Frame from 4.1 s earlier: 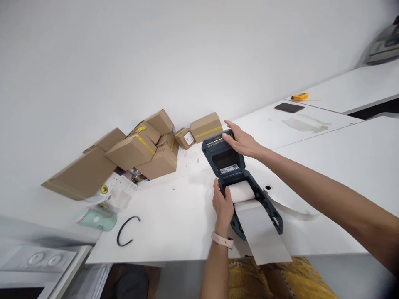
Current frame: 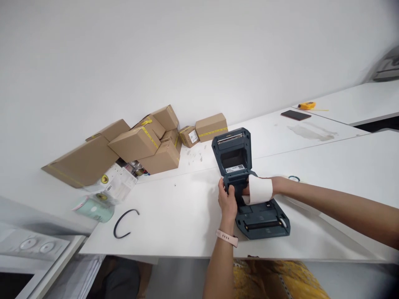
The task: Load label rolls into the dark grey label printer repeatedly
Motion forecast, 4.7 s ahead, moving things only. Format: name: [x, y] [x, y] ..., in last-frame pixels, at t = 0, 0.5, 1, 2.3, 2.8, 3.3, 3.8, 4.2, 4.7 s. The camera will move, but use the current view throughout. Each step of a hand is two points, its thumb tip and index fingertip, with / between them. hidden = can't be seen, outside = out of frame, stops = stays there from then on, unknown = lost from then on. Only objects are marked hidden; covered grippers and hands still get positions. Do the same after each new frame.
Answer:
dark grey label printer: [247, 186] [246, 186] [247, 185] [245, 185] [247, 188] [253, 198] stops
small narrow white label roll: [256, 192] [246, 191] hidden [250, 199] stops
left hand: [230, 185]/[223, 178] [235, 185]/[228, 178] [237, 184]/[228, 177] [267, 246]/[280, 249] [269, 254]/[280, 253] [269, 254]/[279, 253] [245, 226]/[227, 210] [248, 217]/[230, 205] [259, 239]/[286, 266]

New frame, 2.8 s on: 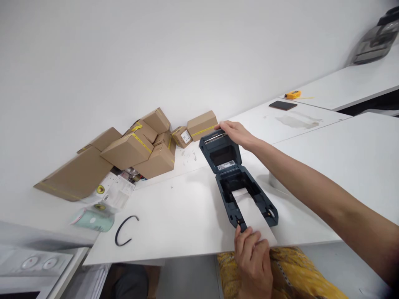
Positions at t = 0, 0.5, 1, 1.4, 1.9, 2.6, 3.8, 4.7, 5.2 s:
dark grey label printer: [237, 184] [241, 194] [244, 197] [243, 196] [244, 196] [242, 195] [238, 185] [237, 179] [238, 179]
left hand: [259, 245]/[268, 244] [259, 245]/[268, 243] [236, 221]/[219, 207] [238, 213]/[223, 202] [248, 232]/[275, 254] [244, 242]/[257, 267] [224, 199]/[215, 191] [225, 182]/[215, 175] [221, 184]/[214, 175]
right hand: [220, 121]/[213, 128] [266, 213]/[254, 203] [259, 204]/[262, 186] [261, 205]/[264, 187] [278, 213]/[259, 203] [256, 213]/[244, 203] [230, 135]/[224, 131] [237, 187]/[238, 193] [239, 196]/[234, 194]

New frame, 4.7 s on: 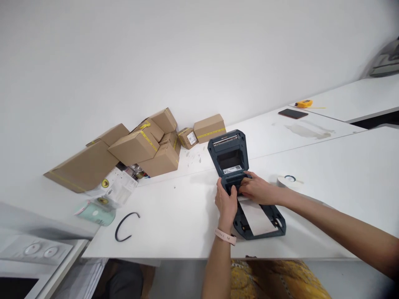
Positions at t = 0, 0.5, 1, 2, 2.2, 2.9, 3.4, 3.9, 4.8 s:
wide white label roll: [290, 182] [290, 182] [290, 182] [290, 182] [290, 182] [291, 182] [246, 189] [243, 196] [244, 194]
small narrow white label roll: [245, 199] [246, 201] [256, 200] [273, 196] [271, 192] stops
left hand: [232, 187]/[222, 178] [227, 188]/[220, 178] [228, 187]/[220, 178] [228, 186]/[221, 178] [228, 187]/[221, 178] [227, 187]/[224, 179] [228, 187]/[231, 186] [227, 187]/[232, 186] [240, 242]/[251, 249]
right hand: [244, 193]/[244, 199] [245, 202]/[240, 199] unknown

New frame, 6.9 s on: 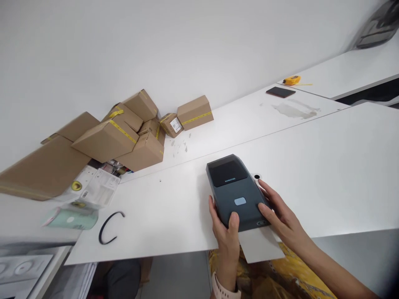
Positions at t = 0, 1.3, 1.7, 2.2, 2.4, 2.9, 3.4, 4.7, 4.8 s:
dark grey label printer: [237, 193] [237, 198] [235, 196] [235, 196] [235, 195] [236, 195] [236, 195] [236, 185] [233, 179]
left hand: [231, 209]/[209, 198] [222, 244]/[224, 240] [232, 224]/[215, 203] [226, 223]/[211, 203] [225, 225]/[212, 203] [241, 235]/[233, 205] [232, 219]/[209, 201] [195, 181]/[189, 165] [204, 175]/[194, 165]
right hand: [260, 204]/[257, 183] [248, 218]/[238, 204] [242, 217]/[237, 204] [263, 213]/[258, 192] [262, 215]/[258, 192] [267, 212]/[256, 189] [263, 212]/[257, 188] [233, 141]/[228, 124] [224, 125]/[221, 117]

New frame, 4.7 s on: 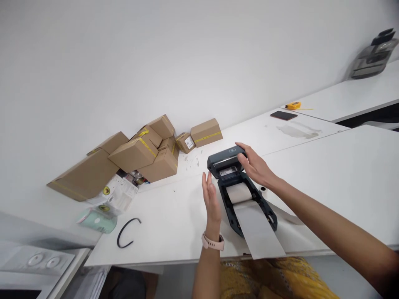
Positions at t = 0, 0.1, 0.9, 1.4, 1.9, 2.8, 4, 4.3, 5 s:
dark grey label printer: [242, 189] [240, 186] [237, 184] [237, 184] [234, 185] [238, 187] stops
wide white label roll: [239, 194] [239, 194] [237, 192] [236, 194] [246, 190] [264, 173] stops
small narrow white label roll: [263, 191] [263, 191] [263, 191] [263, 191] [263, 191] [263, 191] [273, 191] [240, 195] [242, 193]
left hand: [209, 184]/[203, 173] [216, 182]/[207, 175] [224, 192]/[214, 181] [224, 191]/[226, 183] [226, 188]/[228, 185] [227, 189]/[227, 185] [226, 190]/[227, 185] [226, 191]/[227, 185] [229, 189]/[229, 182]
right hand: [238, 154]/[235, 142] [231, 143]/[229, 137] [241, 200]/[227, 185] [245, 201]/[234, 188] [259, 198]/[242, 185] [266, 177]/[262, 169] [272, 189]/[272, 187] [239, 197]/[236, 194] unknown

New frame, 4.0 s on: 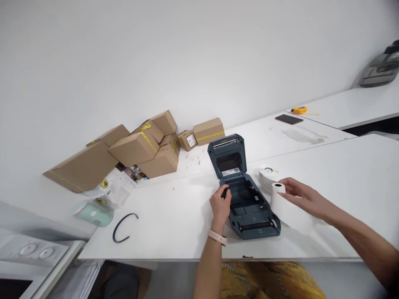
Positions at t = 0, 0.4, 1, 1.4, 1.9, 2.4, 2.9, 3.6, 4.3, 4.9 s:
dark grey label printer: [242, 188] [241, 187] [241, 187] [241, 187] [241, 186] [242, 186] [243, 188] [247, 202] [247, 201] [247, 205]
small narrow white label roll: [278, 194] [243, 196] [244, 195] [244, 194] [245, 202] [245, 201] [245, 201] hidden hidden hidden
left hand: [228, 190]/[230, 186] [228, 191]/[230, 185] [232, 190]/[232, 183] [234, 207]/[238, 193] [256, 228]/[260, 233] [257, 244]/[266, 244] [257, 245]/[266, 244] [250, 246]/[263, 244] [238, 217]/[224, 205] [236, 238]/[239, 239]
right hand: [277, 192]/[277, 190] [242, 198]/[239, 195] unknown

